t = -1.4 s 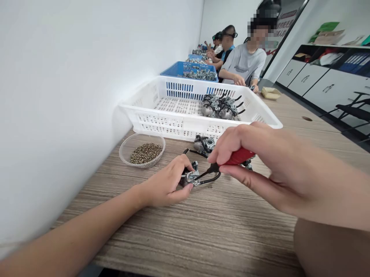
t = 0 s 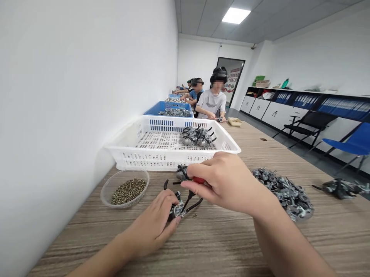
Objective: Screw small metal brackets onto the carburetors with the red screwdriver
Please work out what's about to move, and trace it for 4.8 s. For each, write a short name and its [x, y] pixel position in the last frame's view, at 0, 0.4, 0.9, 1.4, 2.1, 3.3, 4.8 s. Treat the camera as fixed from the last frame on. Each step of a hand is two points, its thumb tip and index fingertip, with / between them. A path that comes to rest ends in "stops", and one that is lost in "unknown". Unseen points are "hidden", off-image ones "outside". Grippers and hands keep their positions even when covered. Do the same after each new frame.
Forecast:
red screwdriver: [197, 183] [197, 185] [199, 180] [198, 179] [199, 186] [201, 181] [188, 182]
left hand: [178, 217]/[181, 208] [177, 215]/[180, 207] [177, 218]/[181, 207] [177, 217]/[181, 208] [178, 217]/[180, 207] [177, 216]/[180, 206] [180, 217]/[190, 206]
right hand: [184, 184]/[198, 183] [191, 186]/[197, 191] [201, 191]/[194, 187] [197, 191]/[193, 181] [200, 197]/[193, 188] [203, 194]/[192, 180] [185, 191]/[180, 181]

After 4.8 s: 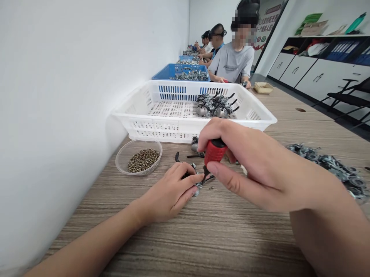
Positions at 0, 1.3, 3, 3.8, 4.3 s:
red screwdriver: [213, 155] [219, 160] [232, 174] [233, 168] [228, 156]
right hand: [209, 168]/[201, 153] [216, 171]/[210, 165] [235, 174]/[222, 180] [232, 177]/[219, 169] [214, 164]/[229, 157]

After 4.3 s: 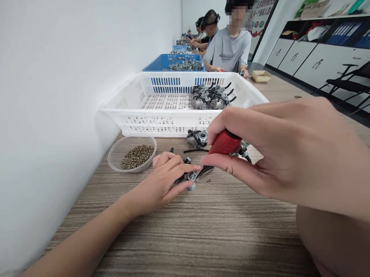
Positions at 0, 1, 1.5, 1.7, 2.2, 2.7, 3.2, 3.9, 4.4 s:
red screwdriver: [221, 146] [225, 145] [226, 145] [228, 158] [225, 148] [242, 143] [232, 147] stops
left hand: [192, 182]/[200, 171] [191, 181]/[200, 170] [194, 182]/[194, 174] [192, 181]/[194, 176] [192, 178]/[191, 176] [190, 180]/[189, 180] stops
right hand: [205, 156]/[223, 148] [211, 149]/[228, 147] [215, 158]/[220, 147] [229, 160]/[224, 159] [215, 150]/[226, 148] [234, 140]/[234, 141] [219, 149]/[223, 148] [219, 148]/[221, 150] [220, 151]/[221, 153]

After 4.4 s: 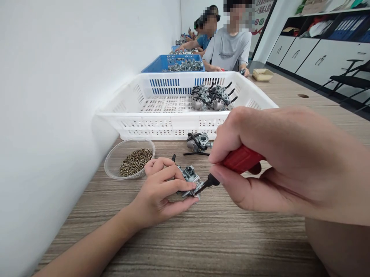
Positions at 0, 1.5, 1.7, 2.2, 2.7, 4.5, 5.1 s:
red screwdriver: [235, 163] [234, 167] [230, 171] [235, 172] [231, 167] [229, 167] [248, 158]
right hand: [221, 165]/[222, 167] [235, 178]/[215, 168] [208, 186]/[221, 179] [214, 186]/[230, 178] [207, 183]/[229, 175] [210, 181]/[219, 176] [228, 162]/[232, 166]

